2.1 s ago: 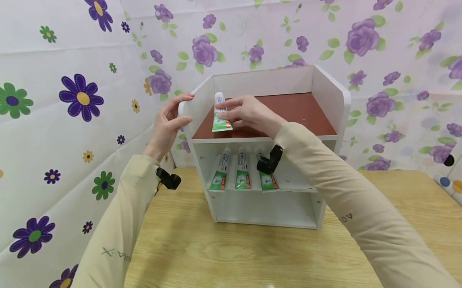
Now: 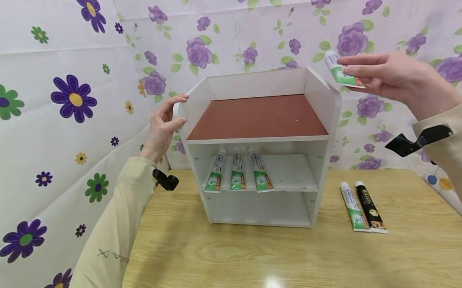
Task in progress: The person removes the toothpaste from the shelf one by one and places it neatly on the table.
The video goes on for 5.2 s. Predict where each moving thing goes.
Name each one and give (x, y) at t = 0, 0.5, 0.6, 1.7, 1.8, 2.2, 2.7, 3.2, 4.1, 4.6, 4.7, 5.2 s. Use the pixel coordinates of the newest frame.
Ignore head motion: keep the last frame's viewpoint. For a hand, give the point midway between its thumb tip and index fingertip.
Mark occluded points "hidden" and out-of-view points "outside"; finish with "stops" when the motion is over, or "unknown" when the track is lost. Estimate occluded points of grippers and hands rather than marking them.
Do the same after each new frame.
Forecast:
green and white toothpaste tube: (340, 70) (358, 94) (359, 99) (368, 161) (370, 164) (375, 180) (384, 197) (384, 202) (383, 205) (380, 204) stops
right hand: (340, 69) (355, 95) (356, 100) (364, 161) (364, 164) (369, 181) (376, 197) (376, 203) (376, 206) (375, 204) (375, 204) (373, 195)

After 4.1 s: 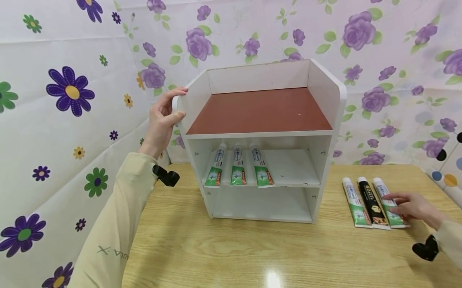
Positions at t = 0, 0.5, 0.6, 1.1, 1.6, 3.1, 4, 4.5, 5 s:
green and white toothpaste tube: (388, 203) (384, 203) (383, 203) (376, 204) stops
right hand: (378, 202) (377, 200) (377, 201) (376, 191) (351, 193) (277, 181) (260, 167) (255, 170) (252, 171)

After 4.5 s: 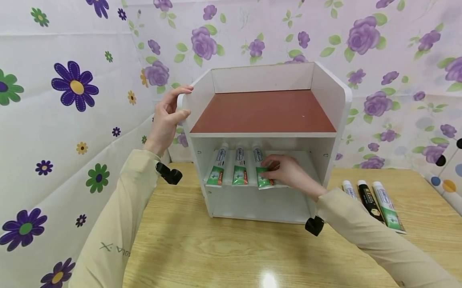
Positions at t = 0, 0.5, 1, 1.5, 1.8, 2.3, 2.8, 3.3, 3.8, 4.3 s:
green and white toothpaste tube: (261, 168) (259, 169) (261, 170) (265, 171) (270, 173) (275, 183) (286, 204) (308, 215) (330, 215) (355, 216)
right hand: (257, 170) (254, 171) (257, 171) (264, 174) (271, 176) (283, 187) (296, 203) (315, 210) (336, 209) (362, 209)

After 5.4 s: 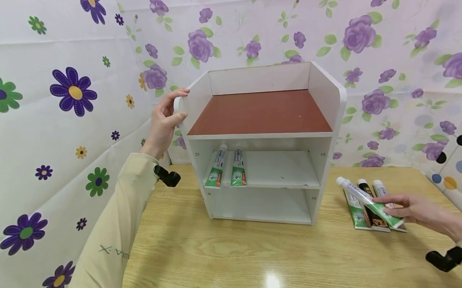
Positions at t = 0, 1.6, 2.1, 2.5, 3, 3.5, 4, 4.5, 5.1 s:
right hand: (372, 202) (402, 206) (398, 206) (398, 209) (398, 210) (399, 199) (366, 195) (333, 193) (302, 194)

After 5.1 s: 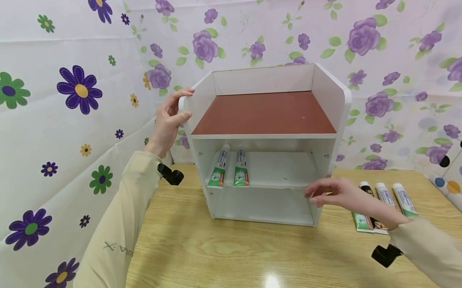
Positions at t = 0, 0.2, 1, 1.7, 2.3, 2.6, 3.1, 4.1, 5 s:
green and white toothpaste tube: (241, 167) (241, 167) (241, 167) (241, 167) (239, 168) (238, 167) (242, 169) (257, 183) (273, 211)
right hand: (305, 195) (294, 188) (254, 170) (237, 169) (233, 171) (232, 171) (236, 171) (259, 188) (282, 213)

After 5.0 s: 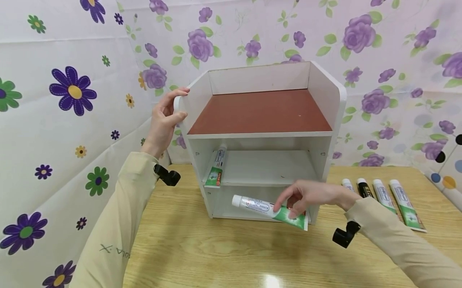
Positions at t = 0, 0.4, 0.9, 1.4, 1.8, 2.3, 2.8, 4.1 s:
green and white toothpaste tube: (270, 210) (284, 218) (305, 219) (323, 218) (341, 218) (359, 219) (372, 211) hidden
right hand: (279, 212) (292, 217) (312, 217) (330, 215) (347, 214) (365, 215) (376, 209) unknown

